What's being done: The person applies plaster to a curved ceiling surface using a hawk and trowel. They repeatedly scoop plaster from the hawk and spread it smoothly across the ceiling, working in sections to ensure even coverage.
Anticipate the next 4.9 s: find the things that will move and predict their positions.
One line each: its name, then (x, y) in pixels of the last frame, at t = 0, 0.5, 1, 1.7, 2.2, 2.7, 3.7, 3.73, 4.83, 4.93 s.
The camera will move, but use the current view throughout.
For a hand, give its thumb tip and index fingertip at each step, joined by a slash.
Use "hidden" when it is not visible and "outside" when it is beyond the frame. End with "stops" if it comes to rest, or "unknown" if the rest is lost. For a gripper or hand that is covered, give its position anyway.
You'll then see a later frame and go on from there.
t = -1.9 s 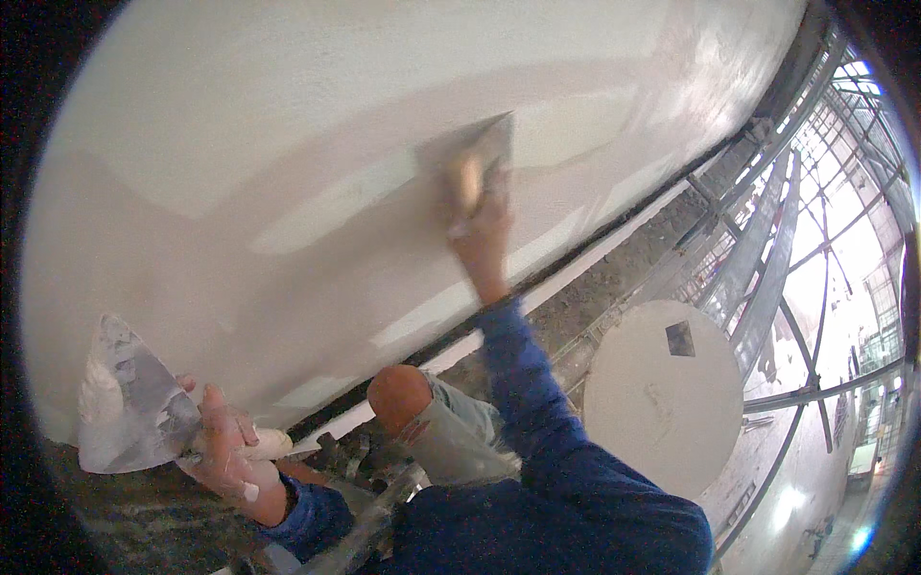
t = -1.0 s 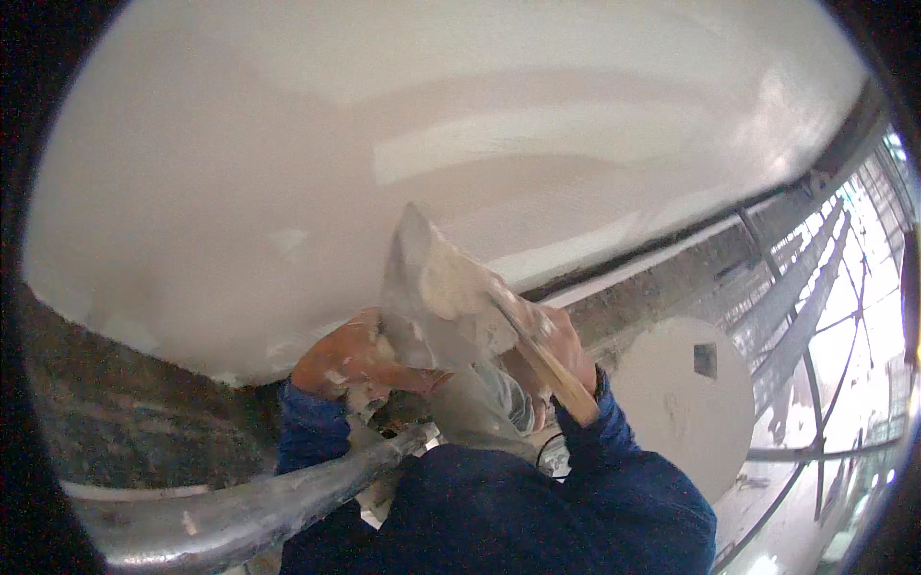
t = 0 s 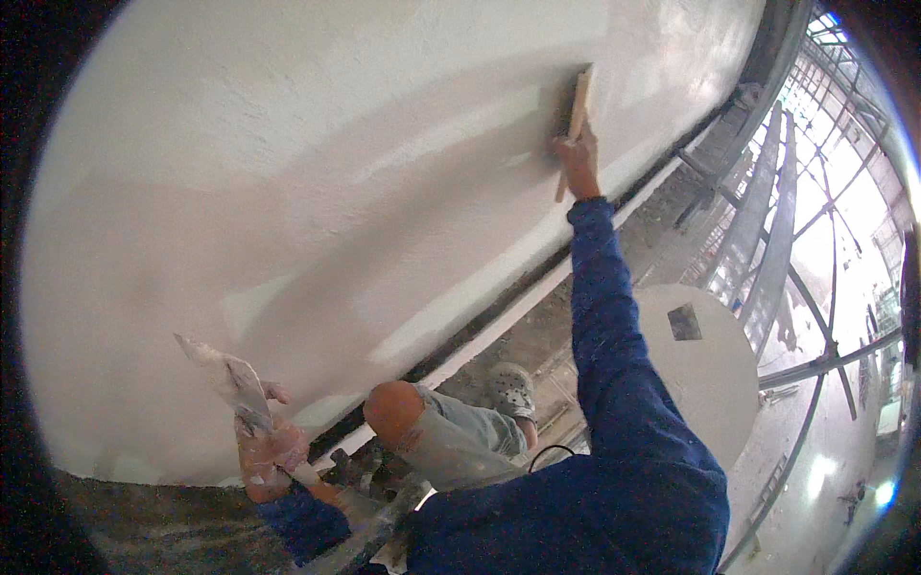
rectangular steel trowel with wooden grip: (577, 118) (348, 242) (429, 310) (618, 369) (676, 397) (660, 443) (659, 501) (667, 488) (637, 439) (624, 425)
wide putty knife: (235, 385) (185, 428) (279, 398) (277, 303) (425, 379) (452, 405) (412, 416) (421, 419) (539, 428) (533, 427)
left hand: (288, 424)/(273, 394) (256, 468)/(222, 418) (305, 461)/(304, 428) (307, 393)/(316, 347) (409, 462)/(442, 428) (445, 474)/(466, 449) (398, 466)/(433, 438) (401, 476)/(437, 447) (509, 501)/(516, 447) (502, 506)/(512, 452)
right hand: (563, 136)/(574, 117) (352, 291)/(370, 247) (407, 385)/(391, 356) (613, 406)/(620, 376) (689, 412)/(677, 391) (673, 454)/(658, 439) (676, 506)/(666, 495) (679, 500)/(670, 487) (588, 433)/(581, 422) (590, 422)/(585, 409)

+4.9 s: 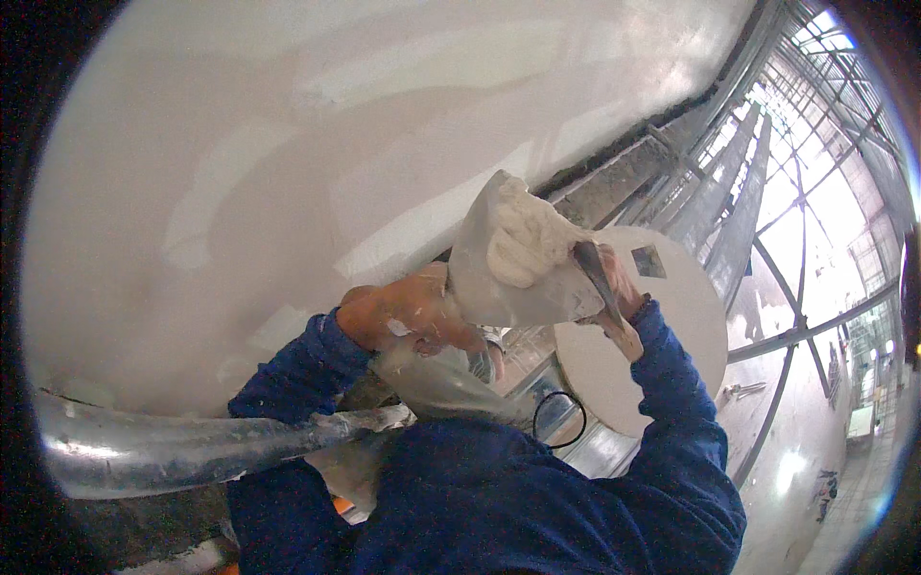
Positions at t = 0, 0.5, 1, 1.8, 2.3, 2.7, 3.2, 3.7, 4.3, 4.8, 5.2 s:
rectangular steel trowel with wooden grip: (602, 290) (563, 291) (435, 315) (567, 114) (535, 107) (401, 158) (359, 244) (463, 284) (574, 106) (493, 127) (563, 93)
wide putty knife: (511, 266) (454, 211) (425, 226) (277, 249) (171, 291) (171, 292) (231, 279) (373, 224) (265, 108) (259, 147) (261, 169)
left hand: (479, 354)/(489, 309) (446, 254)/(450, 224) (408, 259)/(399, 244) (288, 281)/(267, 269) (230, 323)/(212, 324) (238, 326)/(228, 301) (256, 326)/(269, 319) (364, 311)/(354, 254) (316, 192)/(292, 186) (318, 223)/(307, 203) (299, 220)/(288, 208)
right hand: (567, 286)/(561, 272) (597, 279)/(585, 268) (495, 318)/(459, 296) (561, 117)/(565, 110) (526, 127)/(535, 105) (391, 190)/(415, 152) (352, 271)/(348, 256) (416, 274)/(402, 238) (565, 115)/(567, 107) (491, 152)/(503, 123) (547, 102)/(560, 88)

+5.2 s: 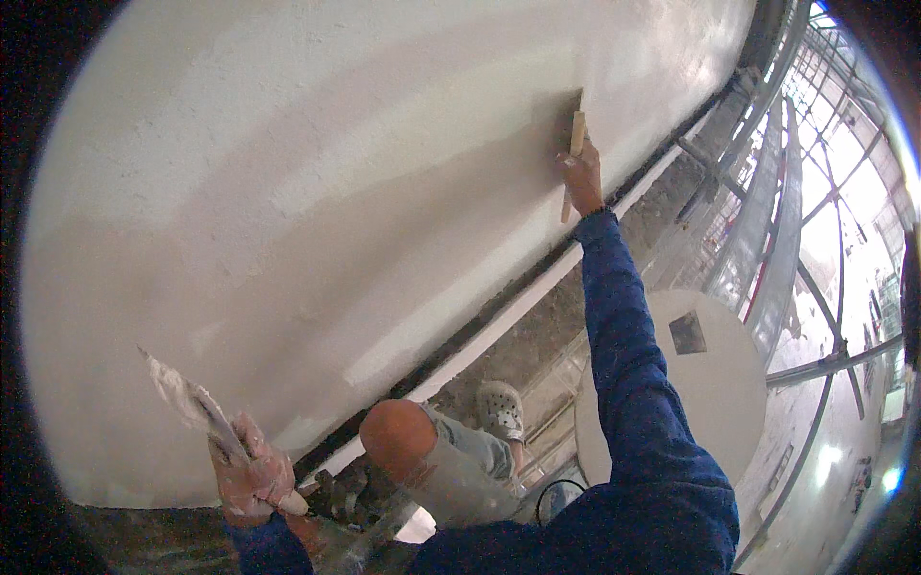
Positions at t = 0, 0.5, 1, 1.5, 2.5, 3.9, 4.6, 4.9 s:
rectangular steel trowel with wooden grip: (576, 139) (564, 172) (462, 184) (306, 389) (486, 168) (568, 131) (297, 375) (313, 435)
wide putty knife: (199, 407) (208, 405) (128, 422) (110, 445) (159, 478) (207, 462) (189, 487) (189, 497)
left hand: (257, 462)/(243, 438) (225, 435)/(239, 416) (222, 477)/(200, 454) (204, 477)/(173, 461) (223, 498)/(207, 485) (260, 482)/(248, 478) (244, 494)/(230, 493) (238, 496)/(228, 499)
right hand: (556, 156)/(570, 132) (547, 194)/(563, 155) (460, 218)/(483, 174) (293, 417)/(274, 385) (473, 203)/(495, 160) (547, 153)/(561, 122) (290, 403)/(276, 367) (313, 442)/(289, 414)

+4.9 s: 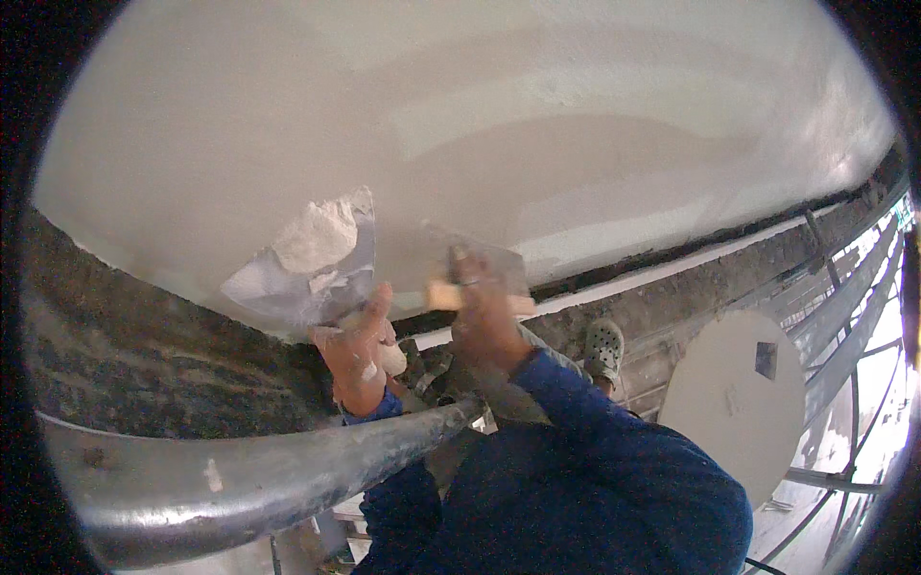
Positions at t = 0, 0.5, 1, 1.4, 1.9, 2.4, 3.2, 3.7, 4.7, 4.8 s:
rectangular steel trowel with wooden grip: (478, 276) (600, 314) (516, 346) (619, 308) (701, 320) (681, 270) (696, 355) (740, 431) (696, 466) (707, 450)
wide putty knife: (314, 270) (373, 226) (453, 276) (458, 274) (576, 282) (620, 321) (618, 336) (590, 332) (569, 322) (569, 327)
left hand: (387, 289)/(365, 291) (414, 253)/(401, 237) (461, 280)/(448, 260) (467, 316)/(450, 296) (557, 355)/(558, 320) (570, 395)/(577, 330) (579, 388)/(599, 348) (573, 391)/(580, 347) (559, 386)/(553, 341) (555, 389)/(549, 347)
right hand: (469, 285)/(469, 244) (646, 299)/(625, 274) (582, 340)/(558, 321) (648, 317)/(640, 307) (663, 369)/(647, 342) (660, 324)/(663, 282) (709, 382)/(700, 340) (741, 450)/(748, 425) (706, 477)/(701, 456) (716, 464)/(709, 441)

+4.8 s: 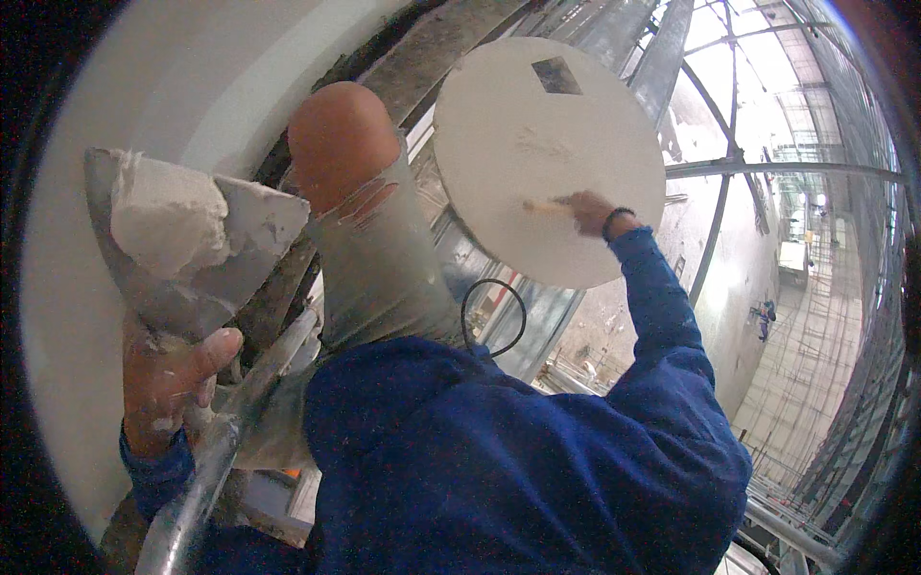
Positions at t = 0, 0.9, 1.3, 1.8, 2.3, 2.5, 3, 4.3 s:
rectangular steel trowel with wooden grip: (557, 206) (542, 204) (562, 197) (530, 121) (569, 203) (622, 140) (604, 178) (470, 146)
wide putty knife: (190, 247) (140, 253) (176, 233) (129, 216) (140, 199) (130, 200) (121, 230) (247, 180)
left hand: (228, 334)/(201, 284) (187, 348)/(161, 304) (216, 337)/(193, 275) (169, 310)/(158, 288) (123, 325)/(145, 283) (116, 337)/(136, 280) (140, 323)/(145, 272) (262, 308)/(215, 221)
right hand: (579, 215)/(552, 196) (566, 215)/(539, 193) (583, 214)/(562, 196) (550, 134)/(539, 121) (595, 217)/(578, 198) (637, 157)/(630, 144) (619, 201)/(610, 184) (387, 203)/(359, 186)

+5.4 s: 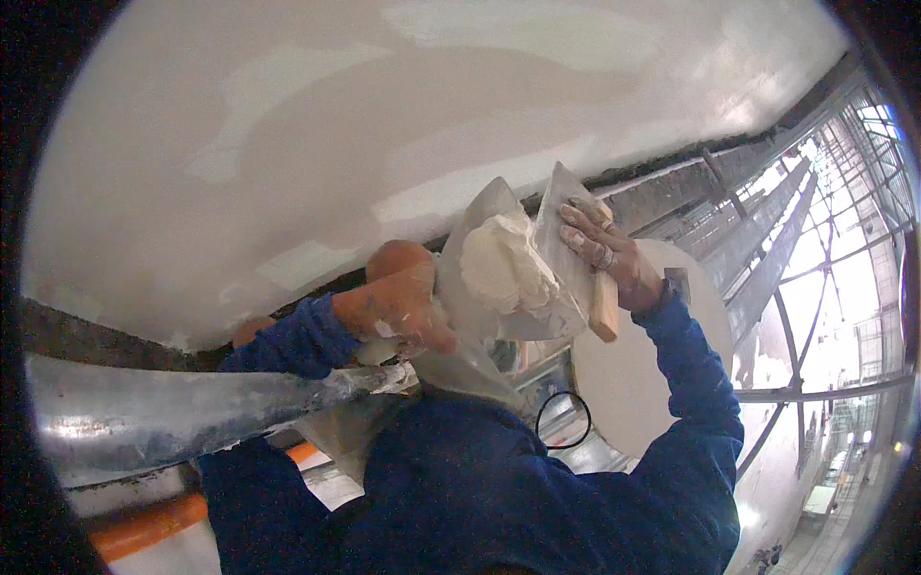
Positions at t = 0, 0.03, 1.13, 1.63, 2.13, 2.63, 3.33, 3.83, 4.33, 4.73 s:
rectangular steel trowel with wooden grip: (576, 247) (581, 243) (436, 307) (587, 161) (607, 112) (423, 160) (449, 225) (610, 149) (591, 109) (618, 124)
wide putty knife: (497, 273) (499, 277) (364, 267) (289, 200) (144, 140) (177, 147) (354, 224) (273, 41) (314, 50) (301, 73)
left hand: (447, 352)/(451, 280) (448, 353)/(453, 285) (365, 277)/(351, 253) (290, 225)/(275, 220) (188, 203)/(186, 177) (240, 193)/(230, 172) (364, 287)/(351, 251) (297, 144)/(284, 98) (353, 117)/(323, 97) (334, 142)/(312, 115)
right hand: (584, 273)/(565, 231) (588, 271)/(569, 230) (493, 288)/(457, 275) (594, 158)/(589, 159) (594, 127)/(612, 110) (407, 184)/(437, 147) (447, 277)/(437, 189) (607, 151)/(609, 149) (577, 129)/(591, 113) (604, 132)/(628, 117)

